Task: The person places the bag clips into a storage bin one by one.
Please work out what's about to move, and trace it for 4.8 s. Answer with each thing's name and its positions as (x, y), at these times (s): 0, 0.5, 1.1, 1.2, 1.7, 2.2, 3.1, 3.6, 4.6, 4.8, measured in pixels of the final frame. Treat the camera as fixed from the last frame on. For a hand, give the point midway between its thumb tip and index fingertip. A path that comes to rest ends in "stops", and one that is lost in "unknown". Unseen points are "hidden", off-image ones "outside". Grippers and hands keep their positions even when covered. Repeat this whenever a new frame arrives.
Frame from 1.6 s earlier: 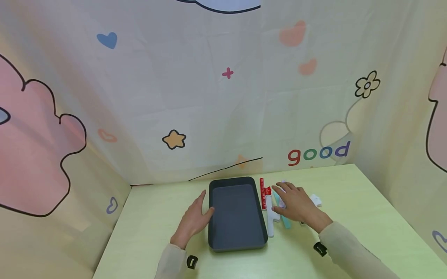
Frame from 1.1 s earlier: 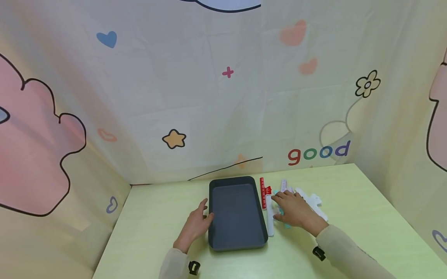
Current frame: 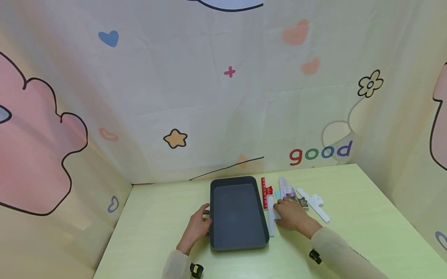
white bag clip: (272, 215) (271, 213) (272, 207) (272, 204) (263, 195) (245, 191) (228, 196) (223, 204) (219, 204) (219, 204)
right hand: (275, 211) (274, 208) (274, 200) (274, 198) (265, 190) (249, 186) (233, 190) (227, 196) stops

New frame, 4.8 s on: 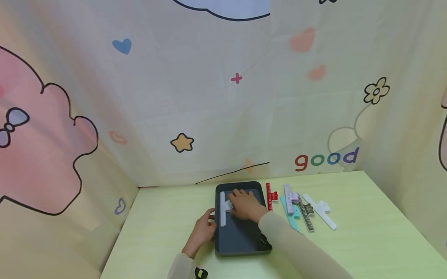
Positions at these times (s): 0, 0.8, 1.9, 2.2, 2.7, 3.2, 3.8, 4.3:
right hand: (231, 199) (240, 192) (269, 188) (271, 189) (272, 192) stops

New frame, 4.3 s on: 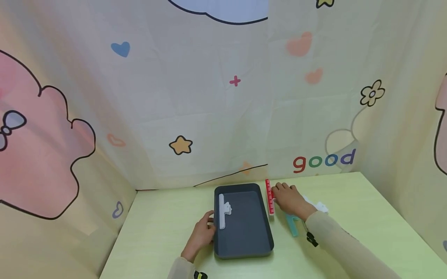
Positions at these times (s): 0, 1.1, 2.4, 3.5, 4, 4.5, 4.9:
red bag clip: (270, 196) (257, 199) (241, 204) (236, 207) stops
right hand: (273, 194) (260, 194) (244, 196) (239, 202) (241, 198) (246, 198) (253, 190)

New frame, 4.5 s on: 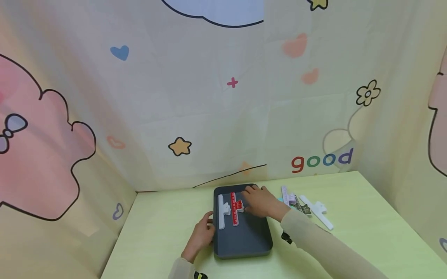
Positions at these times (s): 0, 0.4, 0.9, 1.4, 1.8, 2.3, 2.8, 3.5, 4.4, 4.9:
lavender bag clip: (286, 198) (286, 198) (286, 198) (286, 198) (286, 198) (286, 199) (286, 199) (284, 196) (279, 192) (269, 191)
right hand: (245, 198) (252, 190) (266, 187) (279, 190) (285, 190) (288, 193) (287, 195) (285, 192) (280, 188) (271, 188)

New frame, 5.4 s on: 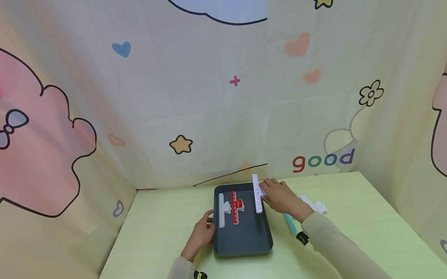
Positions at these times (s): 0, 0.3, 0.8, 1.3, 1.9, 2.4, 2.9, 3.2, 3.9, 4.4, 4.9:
lavender bag clip: (258, 193) (253, 195) (250, 198) (248, 200) (248, 202) stops
right hand: (261, 189) (257, 191) (252, 193) (251, 195) (251, 196) (248, 197) (249, 197) (249, 197) (256, 188) (271, 189) (280, 198)

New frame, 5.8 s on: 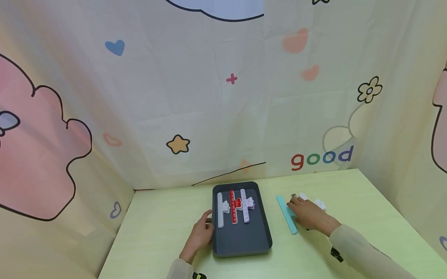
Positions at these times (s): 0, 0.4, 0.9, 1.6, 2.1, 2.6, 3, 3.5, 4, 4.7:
turquoise bag clip: (287, 214) (287, 214) (286, 212) (280, 202) (267, 198) (253, 200) (242, 207) (232, 216) (226, 224) (221, 230)
right hand: (288, 207) (286, 206) (287, 205) (281, 197) (269, 194) (256, 195) (246, 201) (237, 209) (231, 217) (225, 222)

